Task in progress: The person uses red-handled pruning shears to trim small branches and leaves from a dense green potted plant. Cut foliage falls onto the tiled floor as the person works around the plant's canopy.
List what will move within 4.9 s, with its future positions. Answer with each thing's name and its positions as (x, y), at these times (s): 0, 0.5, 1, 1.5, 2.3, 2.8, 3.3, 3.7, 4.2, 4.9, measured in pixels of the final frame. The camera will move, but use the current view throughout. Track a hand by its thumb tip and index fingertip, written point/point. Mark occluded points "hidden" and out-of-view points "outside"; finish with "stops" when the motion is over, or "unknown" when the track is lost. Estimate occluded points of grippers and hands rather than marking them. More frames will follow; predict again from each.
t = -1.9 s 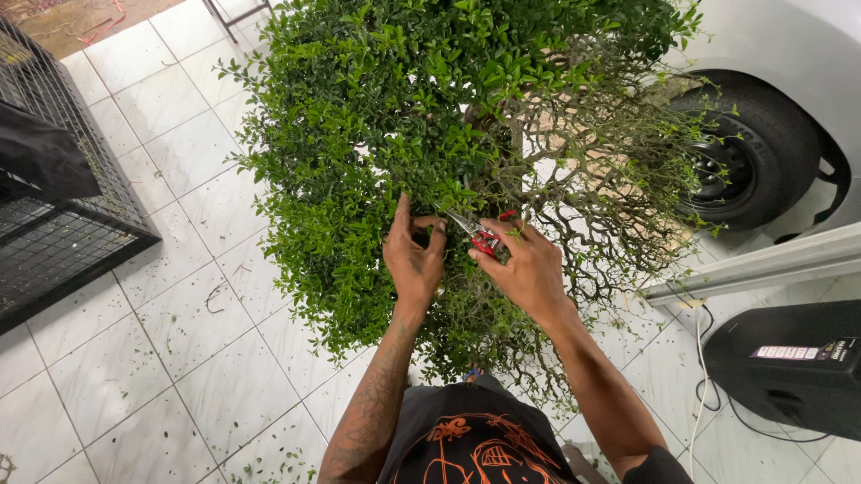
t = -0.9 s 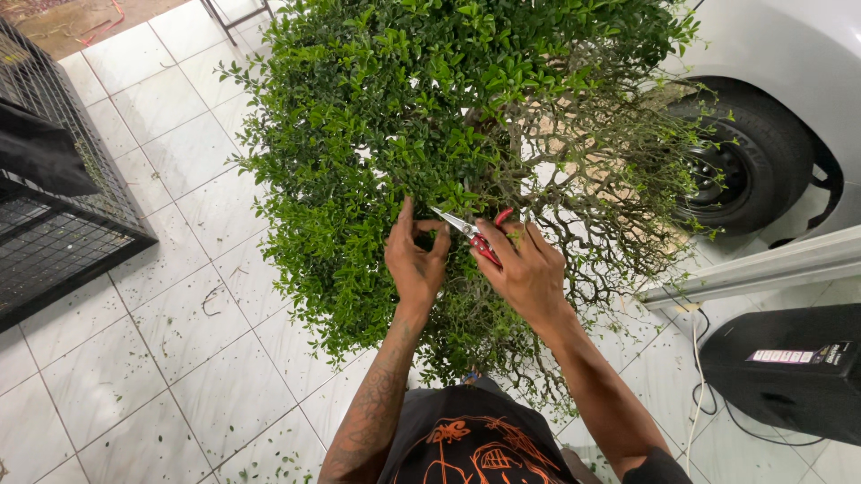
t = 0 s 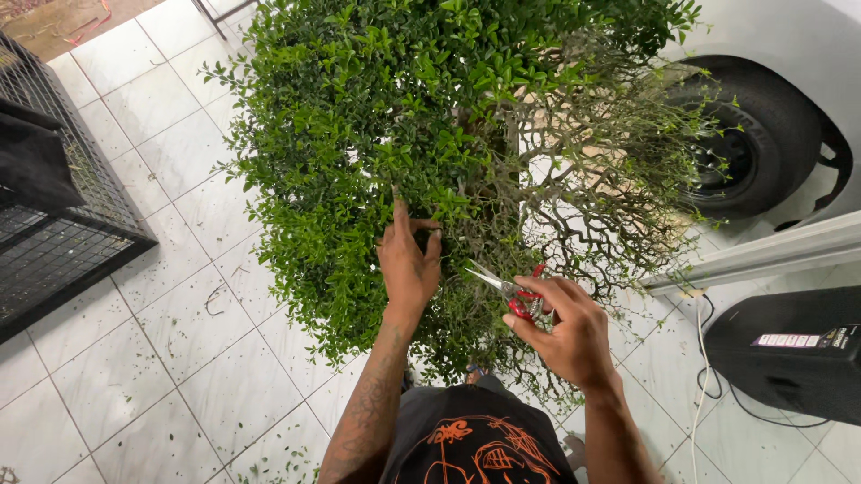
red-handled pruning shears: (515, 294) (523, 295) (524, 300) (528, 300) (525, 305) (484, 289) (480, 277) (482, 279) (486, 283) (491, 286)
left hand: (433, 233)/(398, 195) (423, 236)/(392, 196) (437, 239)/(404, 197) (433, 245)/(392, 200) (435, 245)/(396, 206) (426, 247)/(383, 208) (426, 235)/(396, 196) (420, 236)/(388, 197) (422, 248)/(409, 201) (430, 236)/(393, 200)
right hand: (510, 313)/(517, 280) (518, 314)/(526, 280) (515, 322)/(527, 285) (520, 321)/(532, 286) (517, 330)/(528, 294) (478, 306)/(490, 279) (471, 292)/(487, 264) (475, 296)/(488, 269) (481, 297)/(492, 269) (486, 305)/(499, 274)

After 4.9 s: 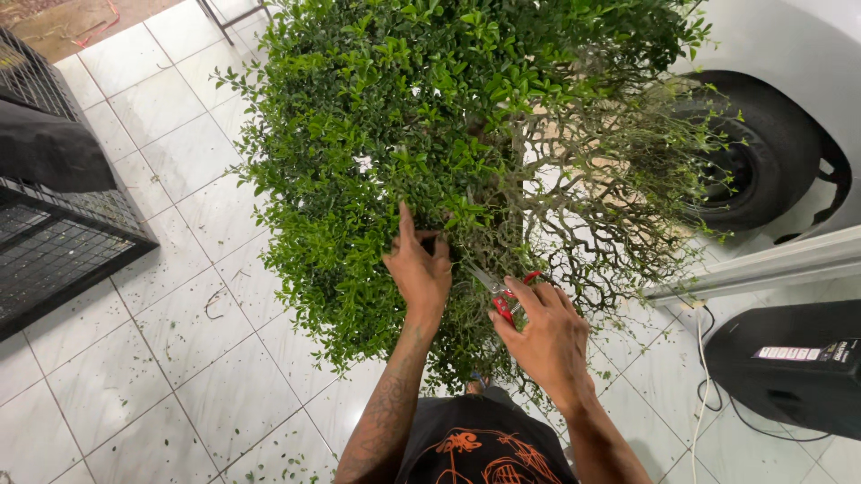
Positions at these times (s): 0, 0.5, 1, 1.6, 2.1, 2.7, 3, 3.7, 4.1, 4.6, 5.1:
red-handled pruning shears: (500, 294) (506, 301) (516, 309) (512, 314) (515, 314) (490, 279) (491, 283) (504, 292) (510, 308) (542, 323) (521, 331)
left hand: (439, 244)/(404, 207) (433, 250)/(403, 207) (443, 255)/(417, 211) (444, 252)/(415, 210) (430, 257)/(405, 214) (438, 260)/(423, 214) (441, 255)/(435, 228) (455, 247)/(451, 248) (446, 251)/(440, 254) (456, 261)/(444, 260) (447, 251)/(446, 251)
right hand: (496, 314)/(509, 283) (497, 318)/(509, 289) (510, 329)/(526, 294) (505, 331)/(519, 294) (508, 331)/(521, 297) (485, 292)/(493, 266) (488, 300)/(496, 275) (498, 310)/(510, 282) (508, 327)/(516, 298) (534, 339)/(551, 305) (516, 347)/(529, 315)

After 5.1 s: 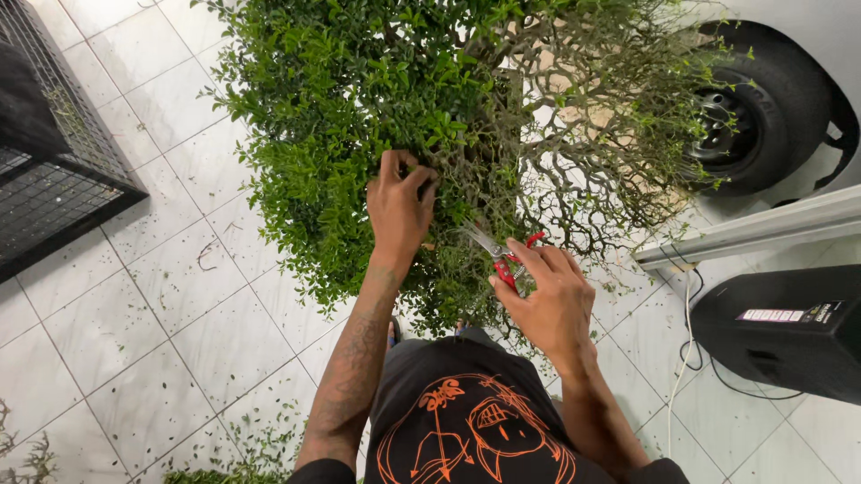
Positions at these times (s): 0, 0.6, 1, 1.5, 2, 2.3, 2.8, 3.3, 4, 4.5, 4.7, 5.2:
red-handled pruning shears: (502, 258) (504, 231) (486, 218) (484, 217) (489, 222) (491, 223) (480, 215) (490, 227) (487, 235) (488, 233) (496, 246) (517, 246)
left hand: (431, 181)/(429, 179) (447, 188)/(434, 188) (431, 193)/(431, 191) (430, 195)/(430, 193) (430, 199)/(428, 192) (432, 194)/(432, 193) (429, 191)/(430, 191) (423, 197)/(421, 195) (432, 193)/(430, 194) (428, 192)/(425, 196) (439, 201)/(434, 195) (452, 231)/(437, 221)
right hand: (496, 275)/(510, 243) (496, 248)/(511, 220) (481, 233)/(490, 207) (478, 230)/(487, 206) (484, 236)/(496, 210) (481, 237)/(494, 209) (472, 227)/(484, 200) (483, 243)/(496, 217) (479, 253)/(489, 222) (480, 250)/(490, 222) (487, 261)/(498, 233) (506, 262)/(527, 231)

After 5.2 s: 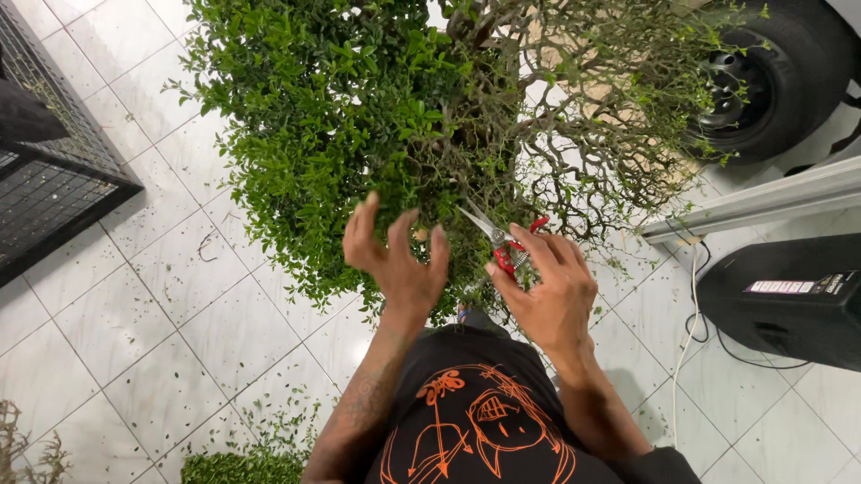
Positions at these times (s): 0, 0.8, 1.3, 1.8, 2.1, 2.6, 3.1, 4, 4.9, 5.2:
red-handled pruning shears: (502, 243) (497, 241) (483, 232) (494, 246) (484, 241) (493, 237) (479, 228) (470, 222) (478, 231) (476, 228)
left hand: (436, 227)/(418, 218) (447, 224)/(441, 221) (444, 228)/(434, 217) (439, 229)/(437, 217) (442, 227)/(440, 214) (447, 230)/(438, 214) stops
right hand: (490, 261)/(512, 227) (494, 257)/(503, 235) (485, 251)/(488, 227) (488, 263)/(500, 236) (476, 258)/(489, 232) (486, 254)/(499, 227) (483, 245)/(485, 224) (477, 236)/(470, 224) (480, 244)/(485, 229) (477, 244)/(478, 231)

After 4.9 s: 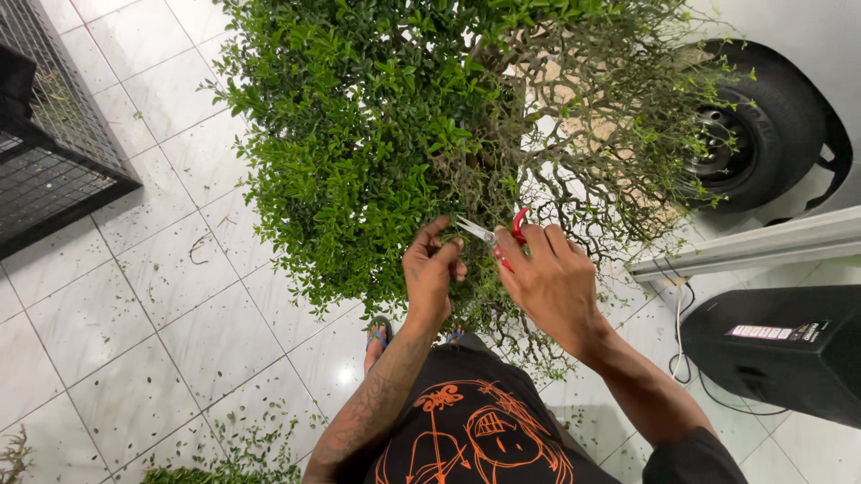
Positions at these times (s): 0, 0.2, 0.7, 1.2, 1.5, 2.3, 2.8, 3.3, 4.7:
red-handled pruning shears: (496, 241) (496, 237) (487, 235) (496, 248) (492, 243) (509, 256) (516, 261) (497, 247) (490, 242)
left hand: (459, 241)/(447, 221) (457, 240)/(448, 222) (454, 239)/(448, 224) (452, 236)/(449, 220) (454, 237)/(449, 220) (449, 216)/(452, 222) (447, 209)/(459, 224) (452, 219)/(454, 218) (448, 219)/(452, 216)
right hand: (498, 253)/(504, 239) (495, 253)/(498, 240) (487, 248)/(489, 236) (487, 264)/(503, 237) (478, 258)/(498, 230) (494, 267)/(514, 247) (503, 276)/(523, 254) (487, 260)/(504, 234) (480, 258)/(494, 232)

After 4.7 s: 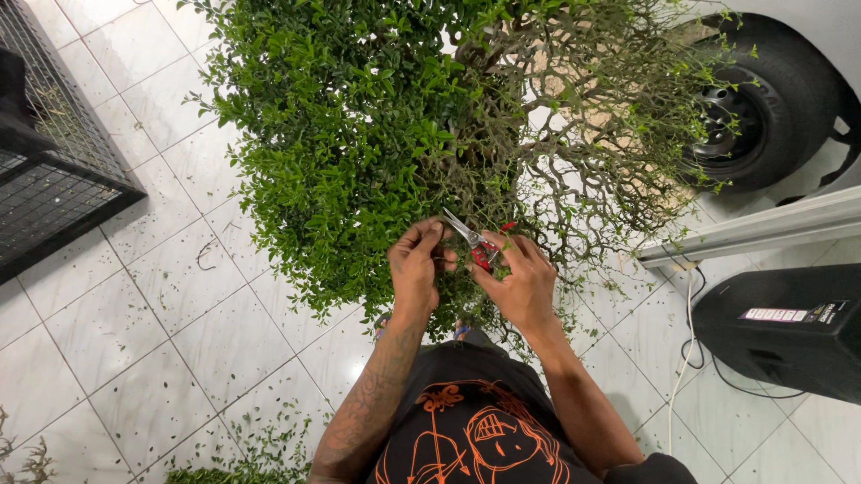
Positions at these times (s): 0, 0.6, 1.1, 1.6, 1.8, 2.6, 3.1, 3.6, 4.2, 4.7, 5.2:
red-handled pruning shears: (482, 246) (483, 245) (479, 243) (502, 251) (500, 251) (501, 247) (492, 238) (488, 235) (486, 237) (481, 236) (486, 241)
right hand: (472, 262)/(486, 235) (476, 262)/(489, 234) (474, 262)/(484, 235) (493, 267)/(509, 241) (491, 266)/(505, 237) (493, 267)/(509, 239) (483, 256)/(492, 230) (483, 258)/(489, 231) (482, 260)/(488, 234) (477, 259)/(483, 233) (486, 261)/(490, 240)

